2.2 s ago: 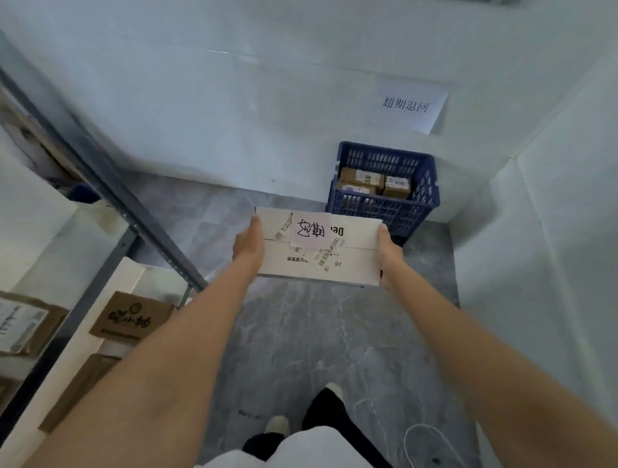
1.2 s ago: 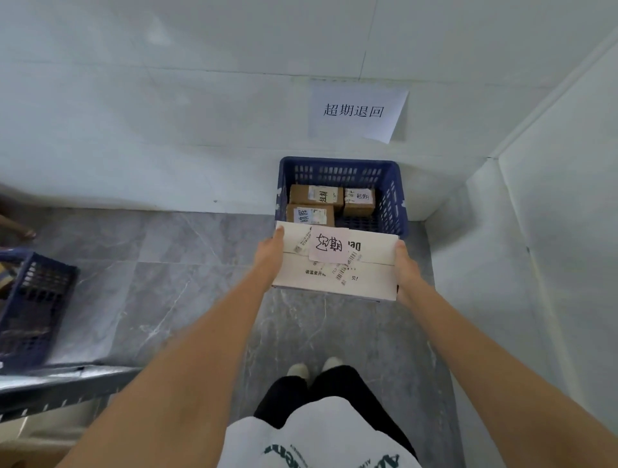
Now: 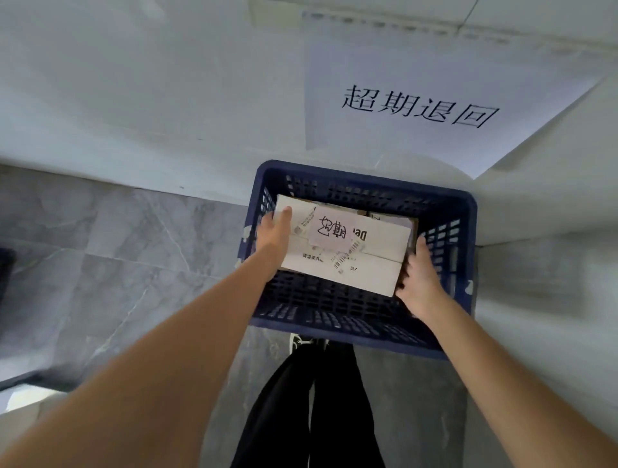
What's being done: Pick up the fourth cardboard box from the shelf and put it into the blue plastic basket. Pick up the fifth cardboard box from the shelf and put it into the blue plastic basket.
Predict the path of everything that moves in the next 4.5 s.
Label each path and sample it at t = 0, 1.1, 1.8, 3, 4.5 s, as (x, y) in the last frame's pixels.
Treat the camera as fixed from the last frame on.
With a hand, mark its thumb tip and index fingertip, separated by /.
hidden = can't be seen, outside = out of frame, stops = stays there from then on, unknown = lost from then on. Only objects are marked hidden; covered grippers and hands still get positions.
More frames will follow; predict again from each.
white cardboard box with handwritten note: (340, 244) (324, 219) (303, 216) (303, 216) hidden
left hand: (287, 207)/(273, 211) (287, 197)/(277, 197) (309, 240)/(283, 214) outside unknown
right hand: (417, 238)/(393, 246) (378, 200)/(367, 217) (387, 242)/(406, 227) outside unknown

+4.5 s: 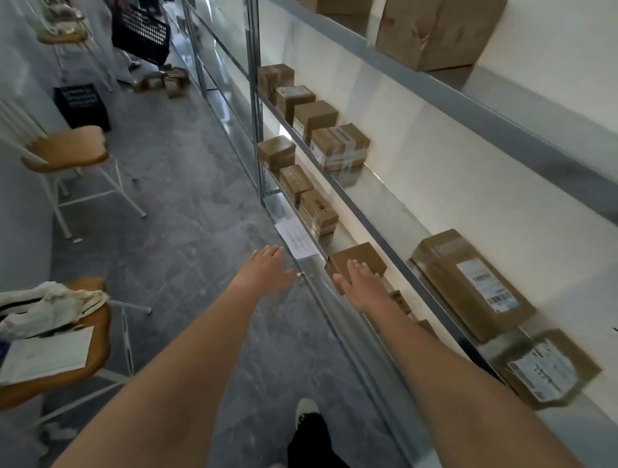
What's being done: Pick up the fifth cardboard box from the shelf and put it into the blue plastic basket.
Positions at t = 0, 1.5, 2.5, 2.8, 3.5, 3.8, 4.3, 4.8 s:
taped brown box with blue-and-white label: (340, 148) (340, 148) (338, 137) (337, 136) (343, 138) (341, 135) (338, 136) (340, 142)
left hand: (294, 269)/(282, 246) (335, 121)/(333, 126) (340, 118)/(342, 129) (336, 118)/(339, 134) (345, 122)/(346, 129) (339, 119)/(339, 133) (333, 129)/(333, 131) (337, 132)/(338, 137)
right hand: (335, 274)/(349, 259) (361, 147)/(353, 156) (348, 141)/(341, 154) (354, 137)/(339, 146) (350, 132)/(350, 155) (347, 131)/(351, 150) (354, 140)/(348, 144) (355, 148)/(348, 152)

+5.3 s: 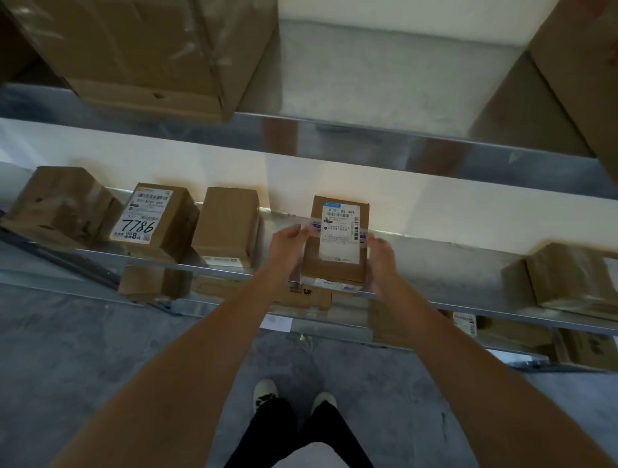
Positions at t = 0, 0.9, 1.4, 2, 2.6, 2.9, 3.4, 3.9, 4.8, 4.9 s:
small brown box marked 3644: (227, 228) (233, 224) (235, 223) (242, 215) (239, 230) (237, 236) (242, 232) (237, 237) stops
small brown box labelled 7786: (154, 221) (154, 221) (154, 221) (154, 221) (154, 221) (154, 221) (154, 221) (154, 221) (116, 212) (112, 212)
left hand: (309, 224)/(315, 228) (223, 227)/(206, 202) (221, 204)/(224, 212) (209, 209)/(227, 218) (213, 207)/(224, 227) (211, 207)/(221, 237) (213, 225)/(223, 232) (119, 185)/(132, 183) (103, 208)/(119, 202) (103, 206)/(115, 200)
right hand: (369, 233)/(366, 238) (254, 230)/(246, 237) (229, 220)/(248, 231) (241, 219)/(244, 228) (249, 224)/(251, 233) (237, 214)/(243, 232) (248, 235)/(244, 238) (249, 216)/(255, 210) (156, 223)/(166, 209) (157, 222)/(167, 208)

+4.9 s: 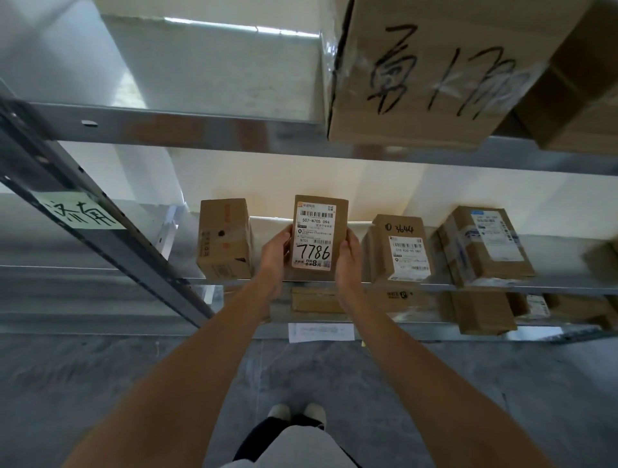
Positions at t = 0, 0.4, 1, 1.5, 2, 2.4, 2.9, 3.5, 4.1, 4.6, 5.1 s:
brown box with handwritten white note: (225, 238) (225, 238) (225, 234) (235, 241) (243, 239) (244, 241) (255, 212) (315, 210) (535, 303) outside outside
left hand: (289, 233)/(303, 226) (289, 240)/(300, 242) (251, 247)/(213, 217) (211, 237)/(226, 243) (214, 237)/(230, 238) (225, 224)/(238, 238) (169, 205)/(195, 206) (261, 203)/(281, 198) (511, 270)/(512, 277) outside outside
right hand: (344, 244)/(342, 229) (340, 242)/(334, 237) (257, 248)/(265, 239) (260, 235)/(245, 247) (229, 246)/(259, 235) (257, 227)/(272, 234) (275, 207)/(284, 215) (353, 215)/(345, 210) (602, 321)/(555, 309) outside outside

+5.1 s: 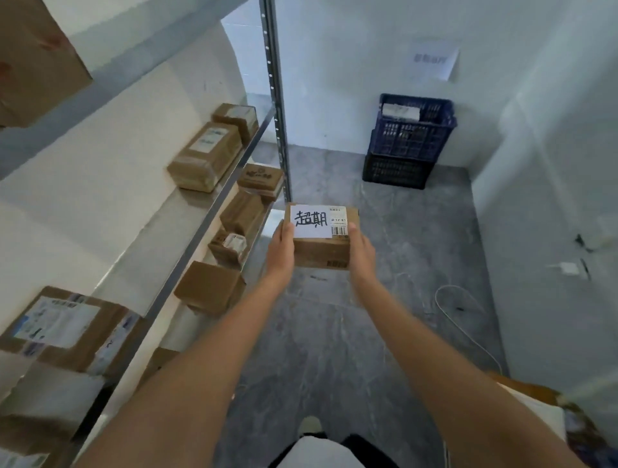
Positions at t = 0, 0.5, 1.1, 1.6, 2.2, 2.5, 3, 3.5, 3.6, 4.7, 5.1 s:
brown box with handwritten white note: (323, 234) (387, 189) (407, 143) (418, 113) (425, 90) (429, 81) (434, 77) (438, 80) (440, 84) (427, 133) (424, 139)
left hand: (291, 223)/(300, 225) (362, 176)/(365, 182) (387, 135)/(390, 139) (399, 109)/(405, 110) (409, 86)/(413, 88) (416, 75)/(421, 80) (421, 72)/(421, 78) (423, 80)/(425, 83) (425, 82)/(427, 86) (418, 129)/(417, 133) (413, 136)/(413, 139)
right hand: (352, 226)/(344, 230) (415, 183)/(407, 188) (430, 136)/(422, 143) (438, 107)/(431, 114) (440, 85)/(436, 94) (442, 76)/(439, 85) (446, 73)/(442, 80) (448, 78)/(444, 80) (452, 80)/(447, 88) (439, 132)/(434, 138) (435, 137)/(430, 139)

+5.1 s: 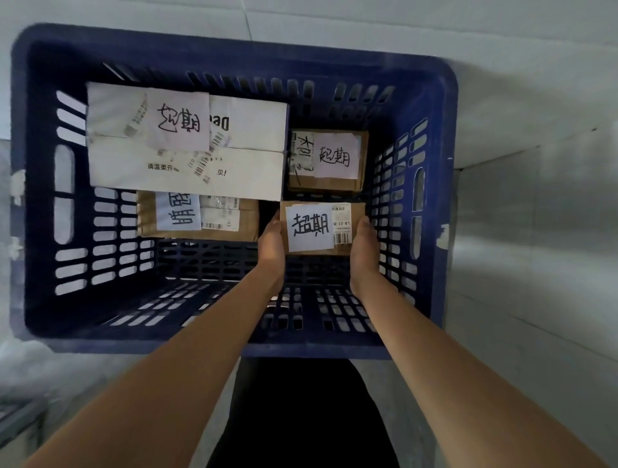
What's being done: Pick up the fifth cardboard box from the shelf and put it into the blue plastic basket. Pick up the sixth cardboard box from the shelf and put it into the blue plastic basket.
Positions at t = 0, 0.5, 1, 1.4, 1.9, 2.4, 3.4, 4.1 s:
left hand: (281, 224)/(288, 215) (283, 210)/(285, 208) (267, 228)/(263, 220) (213, 412)/(168, 247) unknown
right hand: (363, 220)/(347, 220) (367, 213)/(349, 211) (389, 200)/(371, 204) (411, 348)/(436, 230) unknown

